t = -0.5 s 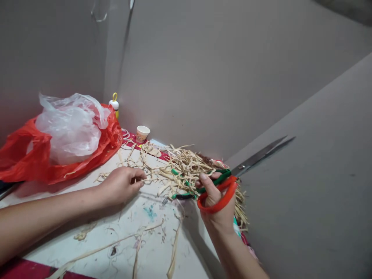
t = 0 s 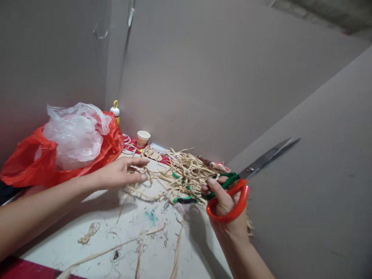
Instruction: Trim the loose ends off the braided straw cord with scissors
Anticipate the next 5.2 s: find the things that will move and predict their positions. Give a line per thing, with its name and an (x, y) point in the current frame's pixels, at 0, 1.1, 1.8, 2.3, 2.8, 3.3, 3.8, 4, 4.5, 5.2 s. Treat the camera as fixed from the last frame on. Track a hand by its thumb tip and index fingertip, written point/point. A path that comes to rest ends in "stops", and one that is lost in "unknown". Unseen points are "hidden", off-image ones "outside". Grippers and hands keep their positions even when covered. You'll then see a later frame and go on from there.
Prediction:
scissors with orange and green handles: (243, 176) (193, 189) (188, 215) (186, 215) (186, 217) (195, 215) (197, 222) (195, 220) (190, 219) (188, 219)
braided straw cord: (171, 183) (146, 209) (147, 214) (147, 217) (148, 220) (146, 217) (149, 191) (151, 193) (146, 212) (145, 216)
left hand: (144, 180)/(150, 166) (155, 191)/(154, 189) (156, 195)/(155, 191) (157, 198)/(157, 195) (158, 202)/(157, 198) (157, 198)/(155, 195) (153, 195)/(151, 193) (155, 198)/(156, 194) (157, 201)/(159, 198) (158, 204)/(158, 199)
right hand: (210, 178)/(219, 180) (181, 195)/(188, 197) (186, 224)/(198, 221) (187, 224)/(196, 221) (187, 226)/(197, 226) (190, 225)/(197, 224) (193, 234)/(199, 230) (195, 230)/(198, 222) (191, 229)/(196, 222) (187, 228)/(201, 232)

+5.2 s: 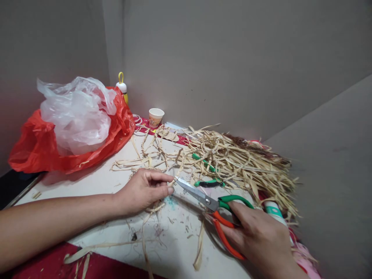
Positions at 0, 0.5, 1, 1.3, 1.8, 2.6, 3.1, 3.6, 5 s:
scissors with orange and green handles: (213, 205) (219, 205) (216, 203) (216, 206) (209, 205) (208, 206) (222, 204) (214, 207) (227, 207)
braided straw cord: (162, 203) (161, 202) (164, 203) (163, 200) (161, 203) (158, 202) (164, 194) (167, 195) (168, 196)
left hand: (176, 190)/(176, 184) (177, 186)/(174, 180) (178, 193)/(179, 181) (175, 188)/(172, 181) (175, 190)/(171, 186) (173, 189)/(169, 185) (171, 177)/(173, 173) (175, 185)/(181, 180) (175, 186)/(178, 179)
right hand: (212, 215)/(231, 220) (217, 214)/(231, 215) (216, 213)/(228, 213) (215, 216)/(223, 207) (213, 212)/(225, 212) (210, 218)/(229, 222) (222, 213)/(230, 209) (215, 215)/(226, 212) (221, 215)/(231, 214)

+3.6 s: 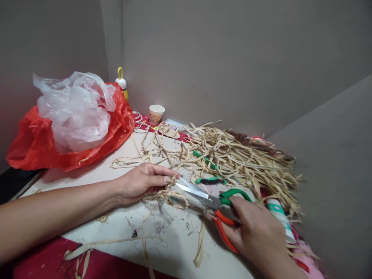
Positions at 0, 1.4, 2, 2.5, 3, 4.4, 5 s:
scissors with orange and green handles: (215, 204) (228, 204) (223, 161) (255, 112) (340, 85) (218, 106) (218, 108)
braided straw cord: (167, 192) (168, 193) (173, 179) (178, 152) (193, 120) (162, 147) (160, 161)
left hand: (176, 182)/(181, 177) (175, 183)/(179, 176) (173, 188)/(179, 160) (168, 166)/(173, 160) (145, 150)/(156, 147) (163, 154)/(161, 153) (163, 154)/(174, 160)
right hand: (216, 212)/(227, 209) (222, 212)/(232, 212) (190, 183)/(195, 178) (209, 128)/(217, 132) (265, 88)/(265, 103) (185, 122)/(197, 123) (178, 129)/(187, 125)

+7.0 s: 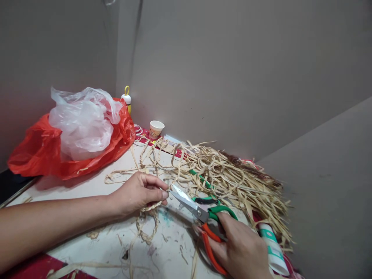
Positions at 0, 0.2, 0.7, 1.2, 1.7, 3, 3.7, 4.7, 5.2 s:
scissors with orange and green handles: (203, 216) (203, 216) (200, 218) (200, 219) (201, 220) (240, 216) (239, 176) (205, 215) (203, 213)
braided straw cord: (151, 208) (150, 208) (149, 209) (149, 209) (149, 208) (153, 211) (172, 206) (149, 205) (149, 208)
left hand: (171, 195)/(169, 192) (171, 196)/(168, 192) (169, 196)/(167, 194) (169, 197)/(166, 195) (170, 195)/(167, 193) (170, 200)/(174, 194) (175, 209)/(176, 206) (167, 189)/(165, 185) (169, 191)/(165, 188)
right hand: (201, 228)/(215, 225) (201, 228)/(215, 227) (199, 230)/(214, 230) (200, 232)/(213, 231) (200, 232)/(212, 232) (219, 232)/(217, 227) (200, 188)/(212, 185) (203, 232)/(211, 223) (203, 227)/(215, 224)

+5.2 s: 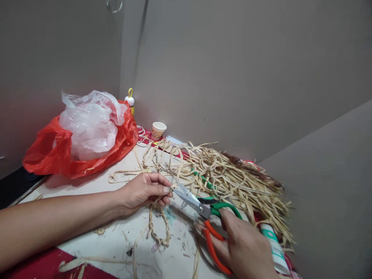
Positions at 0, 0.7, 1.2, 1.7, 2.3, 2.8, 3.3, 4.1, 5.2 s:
scissors with orange and green handles: (205, 212) (204, 215) (205, 217) (214, 217) (204, 215) (205, 212) (207, 211) (206, 214) (209, 216)
braided straw cord: (155, 206) (154, 207) (154, 207) (155, 203) (152, 200) (159, 208) (161, 216) (161, 222) (160, 220)
left hand: (173, 190)/(169, 187) (172, 193)/(168, 188) (171, 193)/(167, 188) (170, 186)/(168, 181) (158, 178)/(162, 171) (168, 183)/(168, 182) (173, 191)/(175, 193) (176, 192)/(176, 192) (173, 186)/(173, 182)
right hand: (205, 225)/(218, 222) (204, 230)/(220, 230) (207, 231)/(221, 234) (212, 229)/(221, 227) (205, 230)/(217, 225) (204, 227)/(217, 222) (205, 224)/(222, 222) (206, 227)/(220, 224) (207, 227)/(218, 222)

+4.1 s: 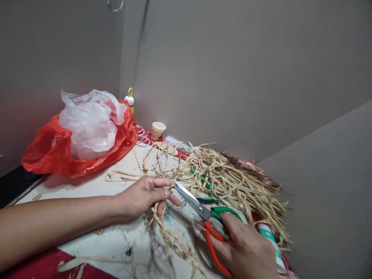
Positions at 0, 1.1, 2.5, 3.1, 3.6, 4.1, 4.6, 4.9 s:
scissors with orange and green handles: (205, 214) (208, 216) (203, 211) (205, 211) (203, 213) (228, 217) (219, 176) (209, 156)
braided straw cord: (160, 222) (159, 219) (156, 222) (156, 221) (155, 223) (156, 221) (169, 191) (156, 184)
left hand: (176, 192)/(176, 192) (172, 186)/(172, 182) (173, 190)/(175, 187) (172, 191)/(177, 181) (173, 192)/(178, 186) (172, 188)/(179, 186) (176, 194)/(178, 192) (171, 181)/(173, 180)
right hand: (205, 227)/(218, 224) (205, 227)/(217, 222) (202, 223)/(219, 225) (203, 224)/(216, 221) (201, 225)/(216, 227) (213, 223)/(220, 224) (187, 186)/(195, 183) (177, 165)/(189, 163)

